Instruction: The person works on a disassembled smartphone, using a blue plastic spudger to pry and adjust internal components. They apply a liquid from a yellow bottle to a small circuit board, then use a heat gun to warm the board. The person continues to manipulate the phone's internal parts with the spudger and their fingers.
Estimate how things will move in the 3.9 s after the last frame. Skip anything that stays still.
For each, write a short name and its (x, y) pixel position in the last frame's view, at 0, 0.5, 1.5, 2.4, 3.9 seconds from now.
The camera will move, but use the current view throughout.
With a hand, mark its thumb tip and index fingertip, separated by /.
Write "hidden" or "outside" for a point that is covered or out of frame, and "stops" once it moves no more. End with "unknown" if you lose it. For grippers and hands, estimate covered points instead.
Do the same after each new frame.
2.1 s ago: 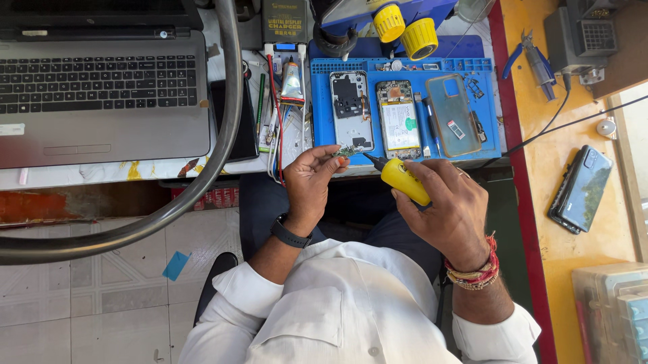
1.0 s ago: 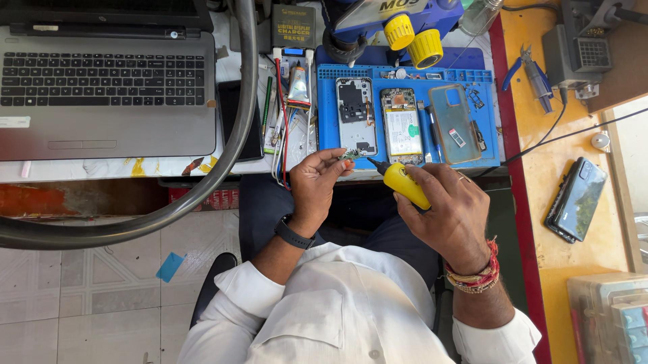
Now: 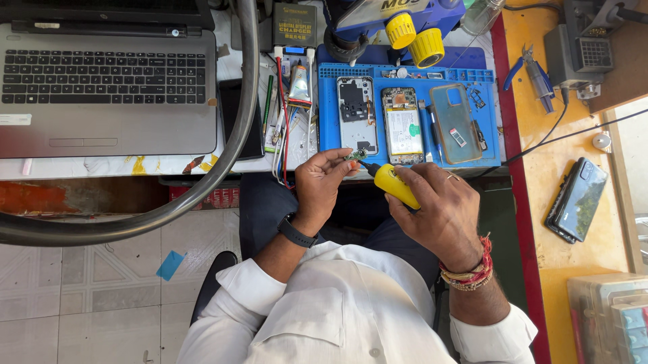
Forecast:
yellow squeeze bottle with needle tip: (395, 185) (402, 184) (479, 141) (568, 167) (568, 167)
small green circuit board: (356, 156) (356, 156) (264, 186) (351, 157) (369, 171)
blue spudger: (425, 130) (425, 130) (425, 130) (425, 130) (423, 170)
left hand: (350, 162)/(350, 150) (351, 163)/(349, 151) (260, 194)/(253, 184) (345, 162)/(344, 152) (361, 173)/(362, 169)
right hand: (390, 196)/(398, 169) (397, 195)/(405, 168) (474, 147)/(484, 131) (553, 176)/(630, 190) (392, 173)/(401, 165)

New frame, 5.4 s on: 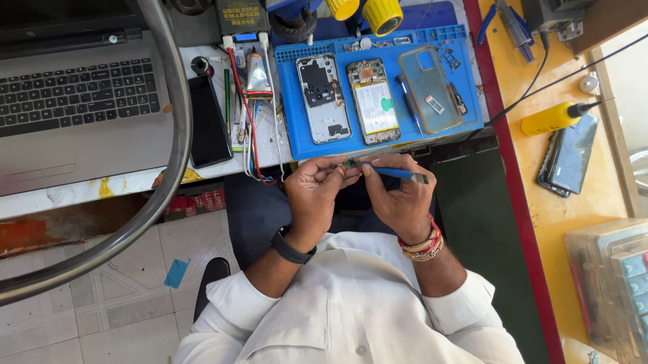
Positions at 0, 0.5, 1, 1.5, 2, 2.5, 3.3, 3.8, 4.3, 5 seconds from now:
blue spudger: (393, 173) (389, 169) (377, 179) (379, 180) (395, 177) (374, 188) (377, 191) (390, 182) (382, 184) (380, 189)
right hand: (366, 161)/(378, 158) (359, 165)/(369, 161) (354, 167)/(366, 164) (357, 170)/(368, 167) (361, 169)/(373, 166) (357, 170)/(368, 169) (353, 169)/(365, 170) (363, 165)/(377, 165) (356, 169)/(368, 170) (356, 173)/(369, 172)

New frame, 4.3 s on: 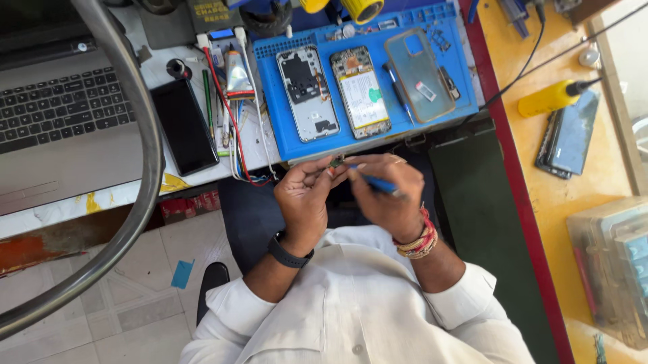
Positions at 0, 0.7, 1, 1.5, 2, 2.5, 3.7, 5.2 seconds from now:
blue spudger: (377, 182) (373, 188) (390, 179) (393, 182) (396, 176) (383, 180) (389, 178) (372, 179)
right hand: (348, 170)/(360, 170) (349, 174)/(361, 173) (359, 170)/(371, 171) (359, 170)/(371, 168) (362, 168)/(372, 164) (356, 171)/(368, 168) (357, 170)/(371, 170) (353, 180)/(356, 166)

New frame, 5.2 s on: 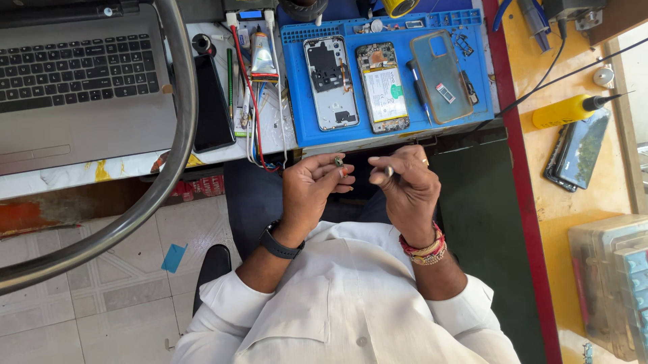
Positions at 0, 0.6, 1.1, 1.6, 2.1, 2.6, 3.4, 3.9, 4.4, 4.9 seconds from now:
small green circuit board: (339, 163) (347, 167) (348, 168) (347, 176) (348, 170) (351, 179) (352, 171) (356, 164) stops
blue spudger: (386, 173) (370, 175) (370, 173) (372, 164) (374, 161) (374, 162) (388, 186) (384, 184) (401, 179) (396, 188)
left hand: (340, 170)/(342, 157) (353, 177)/(351, 163) (353, 178)/(353, 167) (350, 177)/(352, 166) (349, 175)/(351, 166) (351, 181)/(355, 170) (344, 163)/(349, 157) (344, 161)/(348, 157) (345, 162)/(354, 155) (347, 165)/(354, 158)
right hand: (366, 173)/(371, 158) (351, 171)/(359, 164) (351, 174)/(360, 165) (347, 169)/(360, 162) (348, 162)/(361, 159) (349, 163)/(361, 158) (365, 178)/(374, 174) (360, 174)/(369, 173) (374, 169)/(384, 166) (372, 170)/(383, 175)

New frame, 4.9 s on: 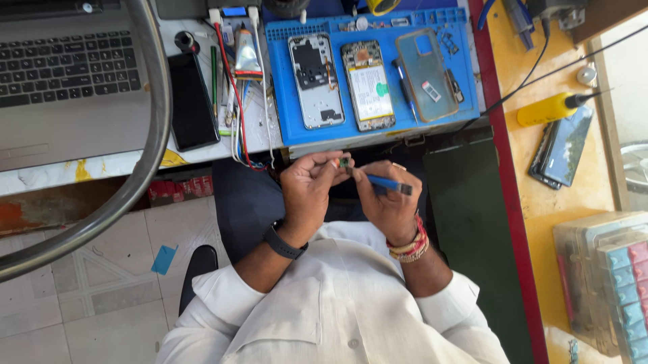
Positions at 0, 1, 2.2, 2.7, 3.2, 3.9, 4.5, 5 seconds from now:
small green circuit board: (344, 162) (347, 157) (344, 159) (345, 157) (349, 159) (346, 178) (344, 171) (334, 162)
blue spudger: (382, 181) (383, 187) (395, 172) (390, 173) (393, 173) (384, 160) (387, 157) (392, 156)
left hand: (334, 160)/(341, 152) (336, 158)/(343, 149) (333, 158)/(341, 149) (334, 156)/(343, 150) (337, 161)/(344, 152) (347, 183)/(342, 171) (335, 179)/(354, 154) (323, 173)/(336, 147)
right hand: (358, 163)/(369, 168) (360, 160)/(368, 165) (368, 156)/(375, 158) (359, 161)/(370, 164) (361, 161)/(372, 167) (360, 170)/(351, 166) (356, 160)/(373, 155) (401, 145)/(379, 146)

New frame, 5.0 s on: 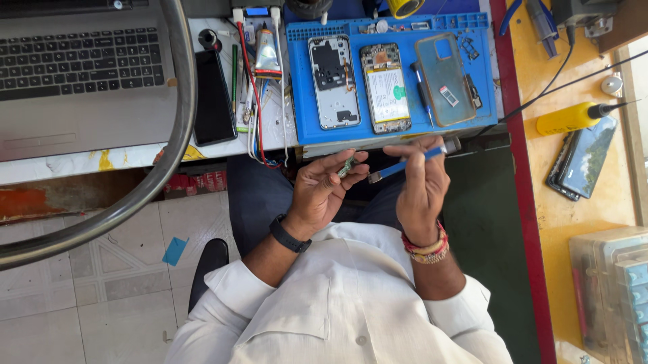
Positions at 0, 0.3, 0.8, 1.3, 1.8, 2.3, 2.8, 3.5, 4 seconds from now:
small green circuit board: (346, 167) (346, 166) (346, 170) (347, 180) (347, 181) (436, 302) (351, 175) (301, 101) hidden
blue spudger: (405, 164) (395, 186) (392, 200) (381, 219) (379, 231) (474, 212) (450, 173) (410, 123) (392, 113)
left hand: (335, 177)/(349, 151) (336, 177)/(346, 151) (334, 182)/(346, 156) (336, 189)/(350, 165) (334, 192)/(350, 166) (391, 303)/(450, 272) (367, 172)/(379, 160) (303, 104)/(296, 96) (305, 99)/(300, 86)
right hand: (415, 153)/(392, 153) (373, 175)/(371, 167) (365, 181)/(366, 175) (363, 195)/(368, 192) (366, 208)/(371, 205) (469, 200)/(453, 201) (439, 161)/(431, 167) (402, 123)/(398, 113) (374, 108)/(378, 103)

